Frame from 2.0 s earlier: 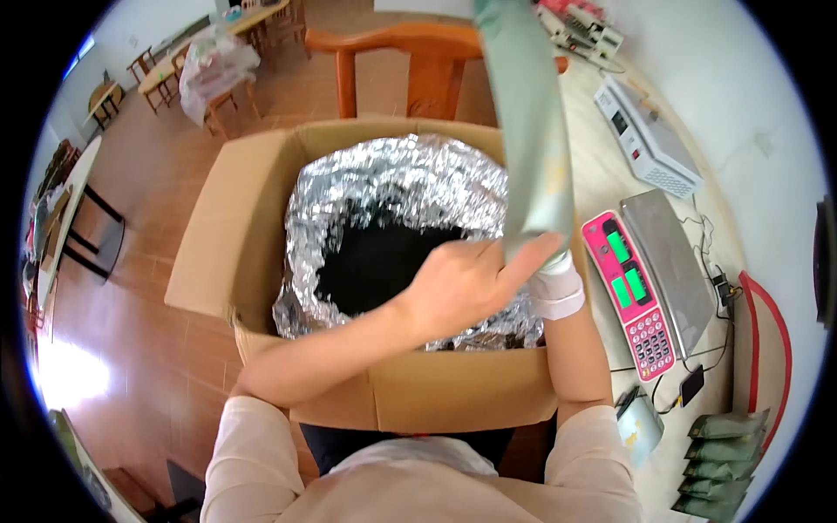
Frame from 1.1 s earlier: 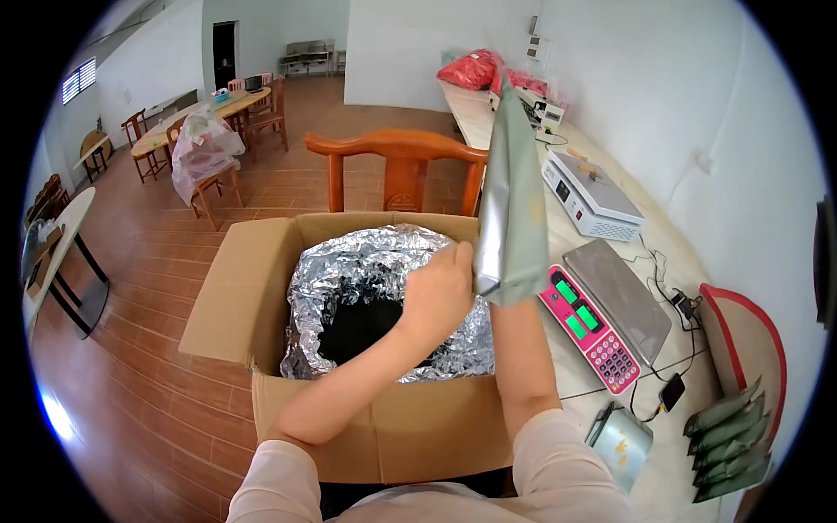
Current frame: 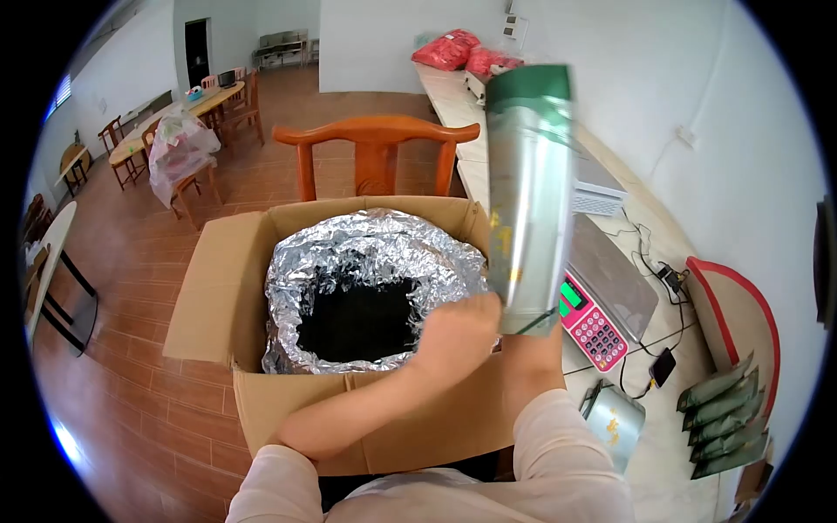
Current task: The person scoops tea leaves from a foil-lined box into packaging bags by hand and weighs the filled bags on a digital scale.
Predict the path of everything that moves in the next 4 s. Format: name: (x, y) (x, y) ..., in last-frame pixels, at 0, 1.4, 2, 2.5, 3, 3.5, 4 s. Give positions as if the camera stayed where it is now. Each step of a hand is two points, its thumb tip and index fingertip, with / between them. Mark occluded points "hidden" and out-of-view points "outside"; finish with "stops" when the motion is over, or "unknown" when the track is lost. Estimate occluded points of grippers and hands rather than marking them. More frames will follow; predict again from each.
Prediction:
green foil packaging pouch: (530, 203) (342, 297) (320, 296) (317, 290) (321, 292) (316, 295) (315, 303)
crinkled silver foil liner: (373, 290) (373, 290) (380, 354) (359, 337) (376, 316) stops
left hand: (490, 321)/(485, 317) (318, 259)/(329, 256) (297, 264)/(300, 269) (293, 255)/(296, 268) (297, 263)/(300, 264) (291, 273)/(296, 264) (292, 279)/(296, 277)
right hand: (504, 230)/(508, 209) (458, 283)/(435, 252) (423, 288)/(434, 275) (391, 242)/(390, 247) (371, 253)/(371, 241) (366, 345)/(353, 313) (370, 359)/(363, 352)

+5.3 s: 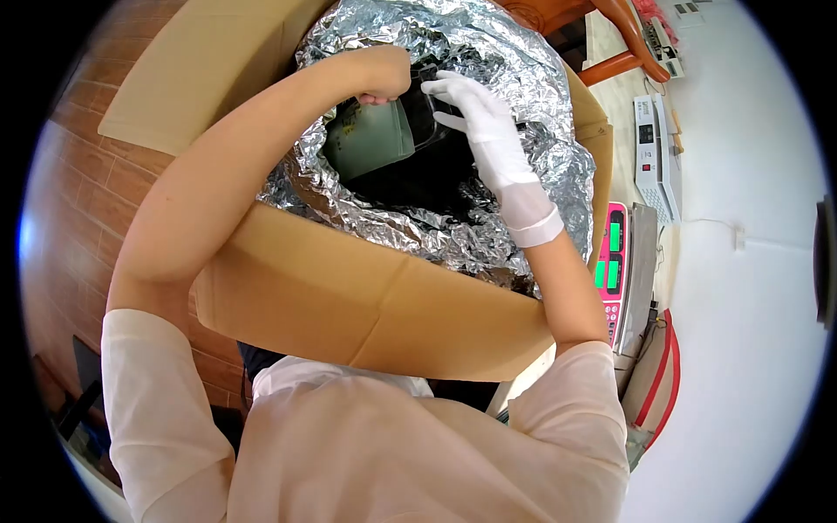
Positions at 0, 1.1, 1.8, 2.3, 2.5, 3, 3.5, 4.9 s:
green foil packaging pouch: (379, 131) (383, 108) (369, 110) (380, 134) (389, 141) (384, 125) (393, 103) (402, 100)
handful of dark tea leaves: hidden hidden (401, 161) (484, 130) (466, 125) hidden hidden hidden
left hand: (397, 82)/(383, 98) (386, 61)/(380, 65) (369, 70)/(369, 68) (399, 100)/(393, 110) (412, 106)/(401, 113) (401, 92)/(395, 105) (395, 59)/(390, 63) (410, 52)/(408, 54)
right hand: (452, 83)/(436, 80) (359, 204)/(357, 197) (388, 166)/(378, 157) (491, 112)/(470, 101) (475, 88)/(462, 89) (473, 88)/(452, 83) (392, 189)/(412, 154) (377, 186)/(368, 180)

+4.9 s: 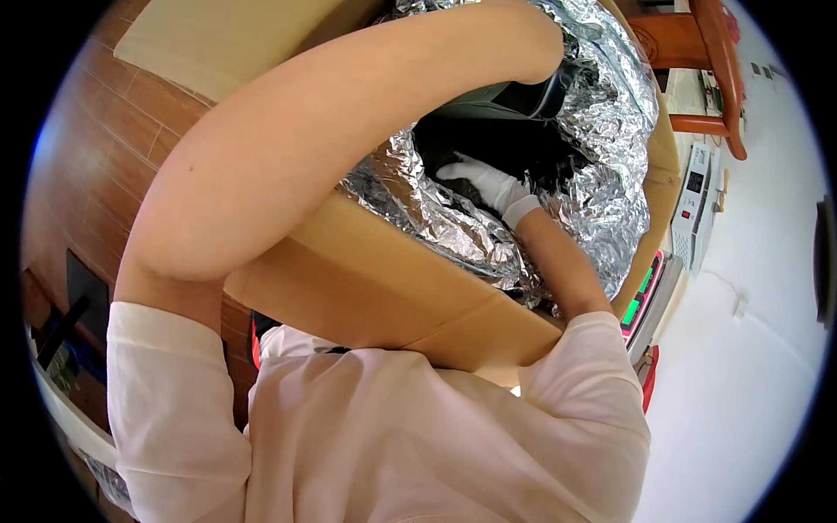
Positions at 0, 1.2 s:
green foil packaging pouch: (504, 98) (481, 132)
left hand: (531, 50)/(524, 49) (518, 93)/(506, 96)
right hand: (441, 173)/(430, 159) (587, 122)/(573, 103)

